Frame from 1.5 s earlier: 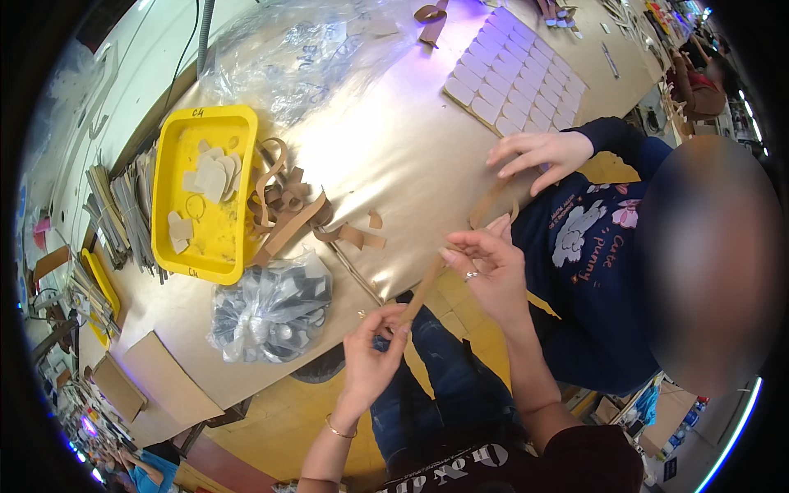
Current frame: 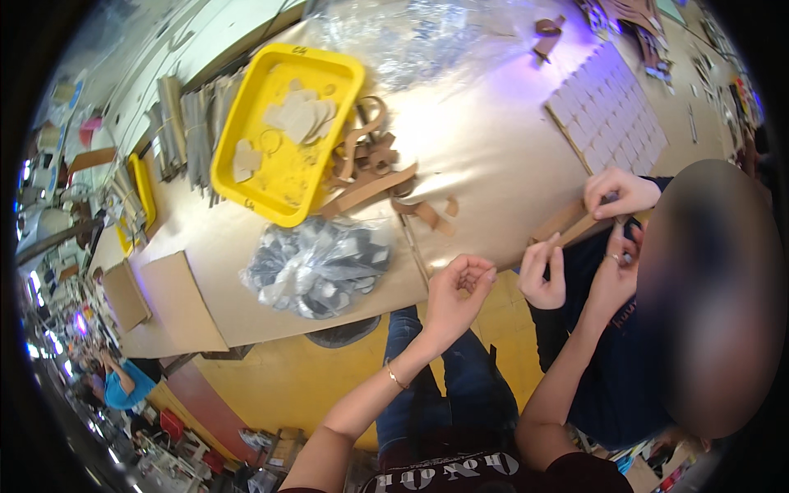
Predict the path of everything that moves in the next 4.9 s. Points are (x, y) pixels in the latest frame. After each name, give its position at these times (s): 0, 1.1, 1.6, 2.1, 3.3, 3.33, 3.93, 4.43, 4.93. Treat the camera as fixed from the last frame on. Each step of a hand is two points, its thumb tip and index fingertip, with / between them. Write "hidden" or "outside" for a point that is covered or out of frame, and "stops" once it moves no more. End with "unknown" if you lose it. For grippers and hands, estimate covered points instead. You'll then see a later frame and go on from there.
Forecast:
tan leather strip: (425, 214) (452, 245) (472, 243) (443, 248) (448, 239) (449, 242) (531, 253) (545, 259) (546, 247)
left hand: (490, 275)/(487, 268) (411, 205)/(428, 206) (441, 259)/(473, 262) (422, 228)/(429, 199) (403, 240)/(401, 207) (406, 243)/(404, 211) (501, 275)/(500, 274) (516, 284)/(514, 281) (521, 272)/(520, 269)
right hand: (616, 229)/(631, 219) (486, 263)/(486, 254) (519, 256)/(506, 253) (489, 275)/(488, 254) (498, 248)/(481, 245) (496, 246)/(481, 242) (553, 239)/(550, 239) (565, 240)/(560, 239) (562, 226)/(566, 225)

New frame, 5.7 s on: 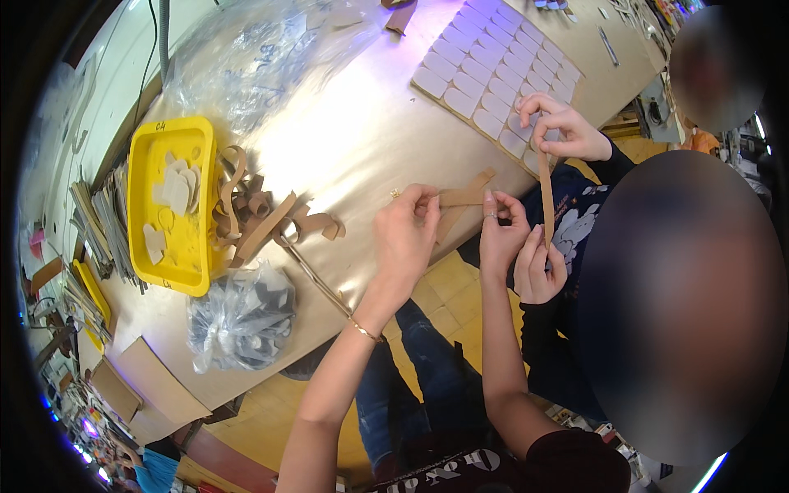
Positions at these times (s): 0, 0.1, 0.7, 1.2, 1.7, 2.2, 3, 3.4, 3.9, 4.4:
tan leather strip: (461, 197) (461, 198) (467, 212) (464, 217) (454, 212) (454, 212) hidden hidden hidden hidden
bunch of curled tan leather strips: (250, 212) (250, 212) (250, 212) (250, 212) (250, 212) (250, 212) (328, 188) (296, 208) stops
tan leather strip: hidden hidden hidden hidden hidden hidden (244, 212) (256, 234) (219, 282) (214, 315)
left hand: (436, 199)/(433, 193) (433, 203)/(429, 198) (455, 224)/(451, 219) (451, 233)/(463, 254) (425, 275)/(437, 282) (254, 306)/(250, 294) (265, 237)/(240, 212) (261, 262)/(260, 246) (204, 270)/(216, 267) (180, 304)/(181, 295)
right hand: (489, 195)/(494, 196) (487, 195)/(494, 195) (477, 206)/(484, 193) (479, 181)/(488, 170) (493, 215)/(505, 206) (292, 271)/(274, 254) (342, 190)/(338, 180) (287, 258)/(288, 218) (303, 227)/(314, 225) (245, 337)/(234, 310)

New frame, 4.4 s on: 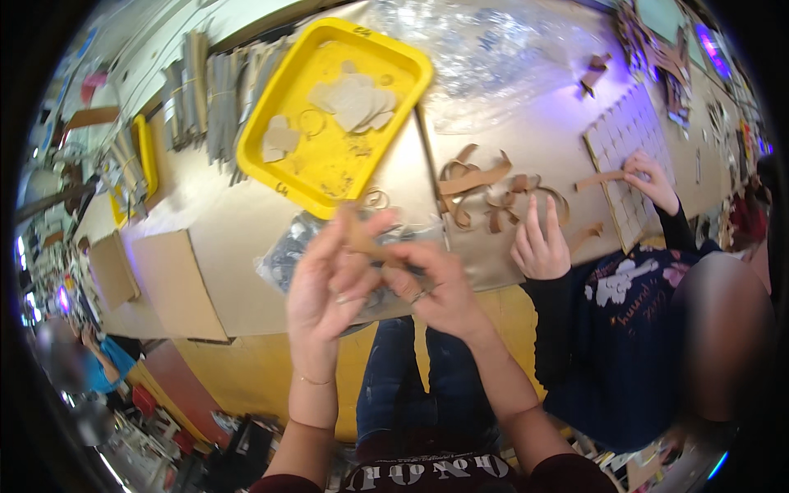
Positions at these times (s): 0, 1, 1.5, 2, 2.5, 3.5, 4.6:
tan leather strip: (369, 244) (446, 230) (457, 229) (461, 258) (448, 244) (452, 245) (470, 246)
left hand: (328, 216)/(347, 208) (394, 202)/(406, 198) (428, 222)/(423, 198) (441, 281)/(454, 269) (451, 251)/(457, 259) (452, 257)/(448, 257) (453, 239)/(466, 242)
right hand: (390, 278)/(386, 247) (493, 268)/(487, 273) (473, 270)/(476, 274) (464, 283)/(463, 291) (473, 258)/(482, 244) (469, 251)/(476, 240) (486, 264)/(478, 255)

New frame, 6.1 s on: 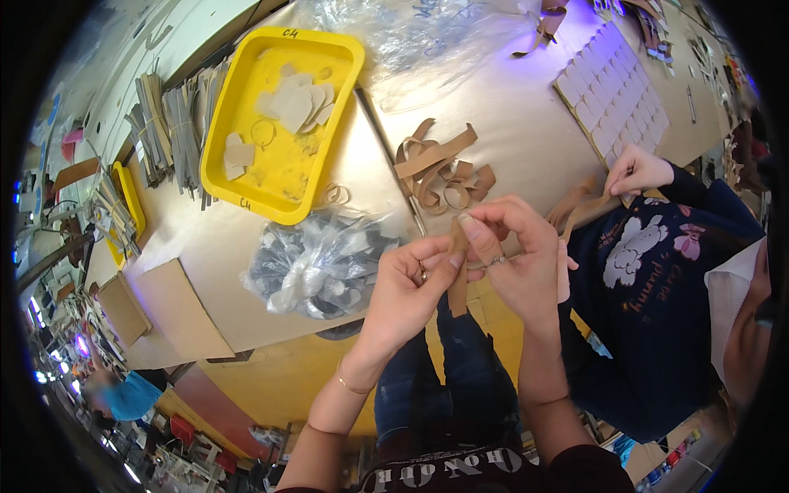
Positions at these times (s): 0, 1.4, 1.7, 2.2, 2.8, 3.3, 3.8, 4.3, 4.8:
bunch of curled tan leather strips: (441, 170) (441, 170) (441, 170) (441, 170) (441, 170) (427, 176) (424, 183) (409, 178) (333, 152)
tan leather strip: (457, 261) (459, 104) (518, 170) (581, 222) (589, 189) hidden hidden hidden hidden
left hand: (459, 255)/(474, 238) (406, 166)/(406, 152) (467, 218)/(470, 213) (552, 239)/(550, 236) (461, 259)/(461, 251) (428, 223)/(420, 201) (413, 210)/(415, 190) (407, 207)/(399, 186) (313, 169)/(331, 164)
right hand: (467, 226)/(469, 212) (506, 62)/(489, 59) (552, 137)/(545, 131) (605, 204)/(602, 203) (478, 199)/(468, 168) (454, 203)/(453, 192) (434, 229)/(434, 206) (426, 225)/(439, 196) (537, 153)/(519, 149)

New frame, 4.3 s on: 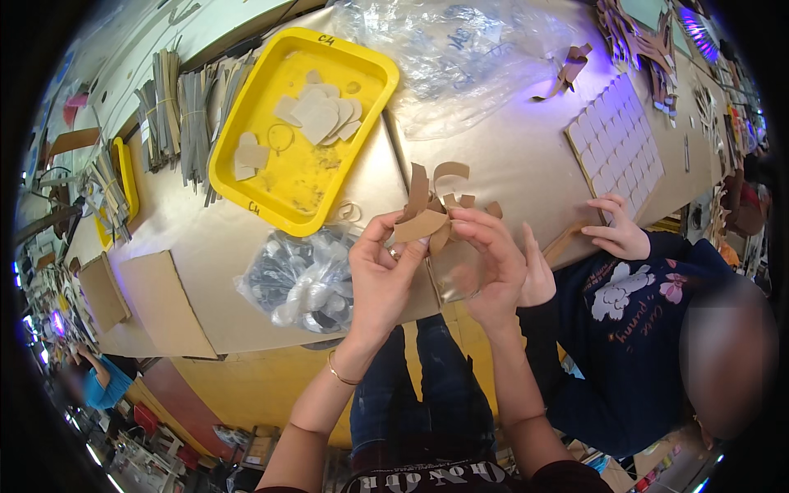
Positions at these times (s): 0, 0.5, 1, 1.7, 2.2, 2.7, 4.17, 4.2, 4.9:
bunch of curled tan leather strips: (434, 210) (358, 171) (391, 162) stops
tan leather strip: hidden (518, 192) (490, 201) (491, 246) (491, 240) (457, 229) stops
brown leather strip: hidden hidden (460, 175) (336, 199) (382, 201) (375, 225) (472, 170) (492, 148) (545, 91)
left hand: (423, 235)/(416, 213) (333, 184)/(348, 180) (391, 228)/(371, 183) (325, 185)/(354, 177) (417, 242)/(397, 160) (409, 268)/(390, 173) (406, 220)/(394, 177) (405, 223)/(393, 181) (385, 245)/(381, 218)
right hand: (441, 255)/(457, 228) (548, 197)/(531, 191) (522, 200)/(502, 201) (536, 230)/(519, 231) (545, 228)/(527, 229) (473, 230)/(476, 204) (500, 229)/(490, 202) (513, 206)/(504, 179) (496, 189)/(496, 161)

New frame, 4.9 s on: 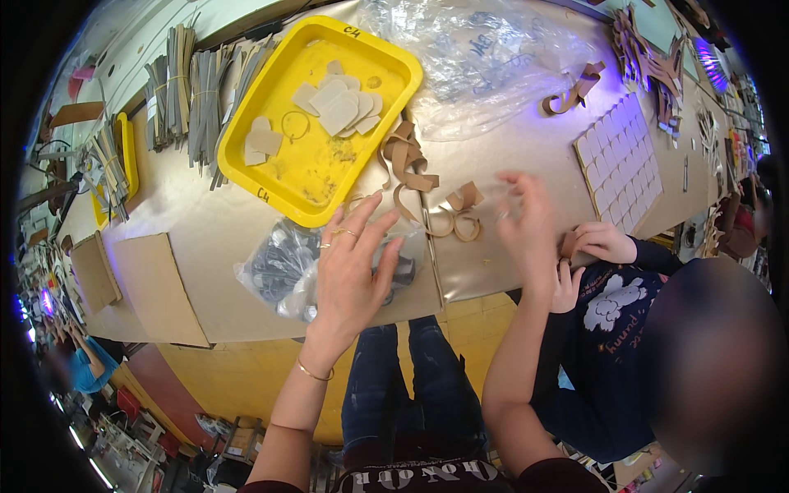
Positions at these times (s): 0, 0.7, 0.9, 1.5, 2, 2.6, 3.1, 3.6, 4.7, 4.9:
tan leather strip: (466, 228) (459, 201) (453, 211) (478, 227) (433, 213) (454, 208) (520, 244) (495, 290) (571, 258) (566, 261)
tan leather strip: (464, 198) (488, 236) (484, 237) (504, 270) (444, 220) (466, 213) (534, 248) (502, 293) (571, 261) (565, 264)
left hand: (397, 242)/(395, 214) (447, 230)/(447, 190) (448, 219)/(451, 195) (454, 227)/(459, 219) (387, 184)/(393, 188) (391, 188)/(392, 201) (450, 249)/(451, 254) (450, 321)/(447, 324) (524, 265)/(544, 272) (514, 265)/(537, 254)
right hand: (505, 195)/(508, 168) (490, 220)/(479, 223) (485, 226)/(472, 236) (480, 242)/(476, 274) (470, 268)/(462, 267) (505, 250)/(492, 243) (562, 239)/(555, 238) (519, 275)/(514, 274) (581, 239)/(585, 238) (578, 237)/(591, 235)

